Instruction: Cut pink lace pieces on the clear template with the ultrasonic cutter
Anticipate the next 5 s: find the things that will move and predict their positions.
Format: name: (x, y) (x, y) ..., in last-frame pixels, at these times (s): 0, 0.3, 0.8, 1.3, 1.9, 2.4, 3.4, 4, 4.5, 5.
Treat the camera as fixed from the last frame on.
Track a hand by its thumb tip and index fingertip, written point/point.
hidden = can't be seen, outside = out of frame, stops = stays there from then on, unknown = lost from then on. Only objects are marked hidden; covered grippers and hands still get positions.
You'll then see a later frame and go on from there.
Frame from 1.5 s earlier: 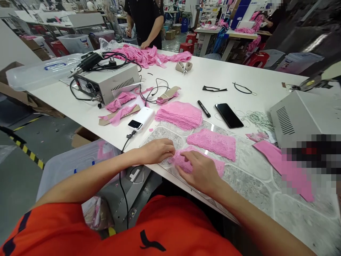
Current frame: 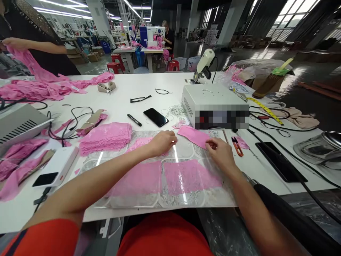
plain pink mesh piece: (196, 137) (197, 138) (195, 138) (197, 138) (192, 173) (184, 169) (184, 175) (195, 179) stops
plain pink mesh piece: (196, 137) (197, 137) (196, 138) (197, 138) (193, 173) (185, 168) (184, 173) (153, 175) (142, 181) (138, 182)
left hand: (174, 142)/(175, 145) (188, 134)/(188, 130) (188, 135)/(188, 131) (188, 131)/(186, 132) (175, 179)/(173, 186) (213, 187)/(210, 177) (208, 173)/(208, 179) (141, 160)/(138, 167) (116, 183)/(118, 185) (105, 189)/(108, 191)
right hand: (207, 145)/(205, 145) (204, 145)/(203, 146) (206, 143)/(204, 146) (210, 141)/(209, 145) (213, 173)/(212, 178) (222, 179)/(220, 181) (222, 179)/(216, 179) (224, 192)/(217, 184) (175, 174)/(172, 175) (157, 169)/(159, 173)

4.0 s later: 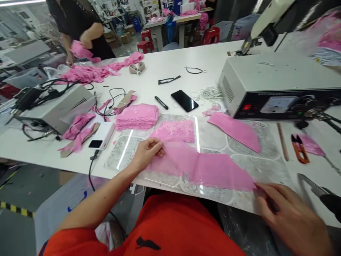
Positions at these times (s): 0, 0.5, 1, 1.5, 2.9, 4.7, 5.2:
plain pink mesh piece: (176, 157) (166, 160) (163, 160) (161, 160) (152, 153) stops
black handheld ultrasonic cutter: (326, 198) (326, 198) (326, 198) (326, 198) (326, 198) (326, 198) outside
left hand: (166, 141)/(163, 147) (143, 157)/(144, 159) (134, 160)/(137, 162) (132, 163)/(135, 158) (206, 174)/(217, 169) (230, 183)/(241, 175) (229, 184)/(241, 175)
right hand: (261, 195)/(252, 185) (200, 162)/(197, 162) (181, 153)/(182, 157) (171, 162)/(167, 160) (269, 190)/(262, 182) (287, 204)/(282, 198) outside

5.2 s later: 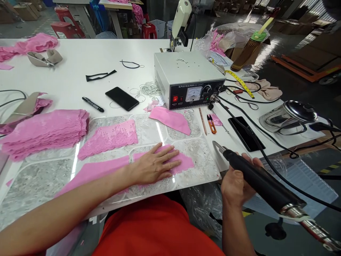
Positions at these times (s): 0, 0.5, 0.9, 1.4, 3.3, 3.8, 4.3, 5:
black handheld ultrasonic cutter: (261, 182) (293, 184) (280, 183) (275, 178) (277, 183) (276, 183) (232, 180) (200, 192)
left hand: (172, 175)/(180, 162) (172, 174)/(181, 162) (173, 174)/(181, 163) (173, 174)/(181, 163) (148, 174)/(158, 168) (147, 172)/(157, 166) (138, 177)/(146, 169) (145, 179)/(150, 168)
right hand: (237, 168)/(255, 157) (305, 178)/(287, 162) (264, 176)/(256, 165) (252, 172)/(248, 162) (253, 177)/(253, 166) (251, 176)/(249, 163) (239, 185)/(237, 172) (188, 191)/(184, 176)

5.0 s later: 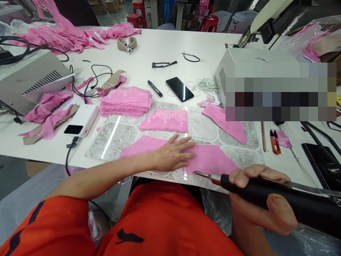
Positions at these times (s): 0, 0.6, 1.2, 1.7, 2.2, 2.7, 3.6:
black handheld ultrasonic cutter: (285, 201) (281, 200) (272, 199) (267, 197) (261, 199) (243, 190) (232, 186)
left hand: (188, 164)/(193, 157) (189, 166)/(194, 158) (189, 168)/(194, 158) (189, 168)/(194, 158) (175, 157)/(182, 155) (156, 172)/(166, 166) (155, 175)/(165, 166)
right hand: (271, 194)/(263, 177) (267, 194)/(260, 177) (252, 193)/(246, 177) (242, 192)/(239, 180) (250, 196)/(246, 180) (229, 185)/(224, 172) (215, 181)/(214, 171)

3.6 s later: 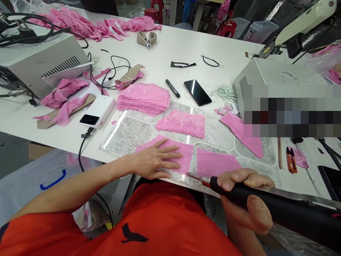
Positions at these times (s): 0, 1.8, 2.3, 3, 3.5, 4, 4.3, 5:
black handheld ultrasonic cutter: (274, 205) hidden hidden (198, 142) (195, 136) (200, 135) (267, 155) (274, 160)
left hand: (169, 177)/(180, 168) (124, 155)/(141, 153) (125, 155)/(141, 154) (132, 153)/(145, 151) (145, 154)/(153, 151) (144, 154)/(153, 151) (146, 149)/(156, 148) (183, 164)/(186, 155)

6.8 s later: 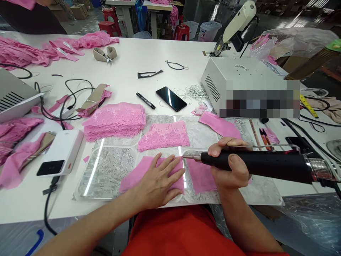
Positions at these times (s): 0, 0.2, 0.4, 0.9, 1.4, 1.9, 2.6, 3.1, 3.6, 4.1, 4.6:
black handheld ultrasonic cutter: (258, 163) (254, 163) (253, 162) (271, 170) (266, 174) (262, 172) (270, 192) (255, 179) (222, 166) (216, 164) (200, 162)
left hand: (183, 191)/(184, 171) (183, 192)/(184, 171) (184, 191)/(184, 171) (180, 195)/(180, 175) (180, 208)/(184, 191) (180, 210)/(184, 193) (180, 212)/(184, 196) (150, 195)/(157, 182) (134, 193)/(139, 182) (131, 196)/(136, 184) (126, 200)/(129, 188)
right hand: (230, 156)/(230, 146) (225, 155)/(227, 146) (223, 155)/(225, 149) (242, 164)/(239, 155) (237, 169)/(234, 159) (235, 168)/(233, 161) (239, 187)/(234, 177) (228, 171)/(226, 162) (198, 157)/(199, 152) (192, 156)/(193, 151) (178, 155)/(181, 152)

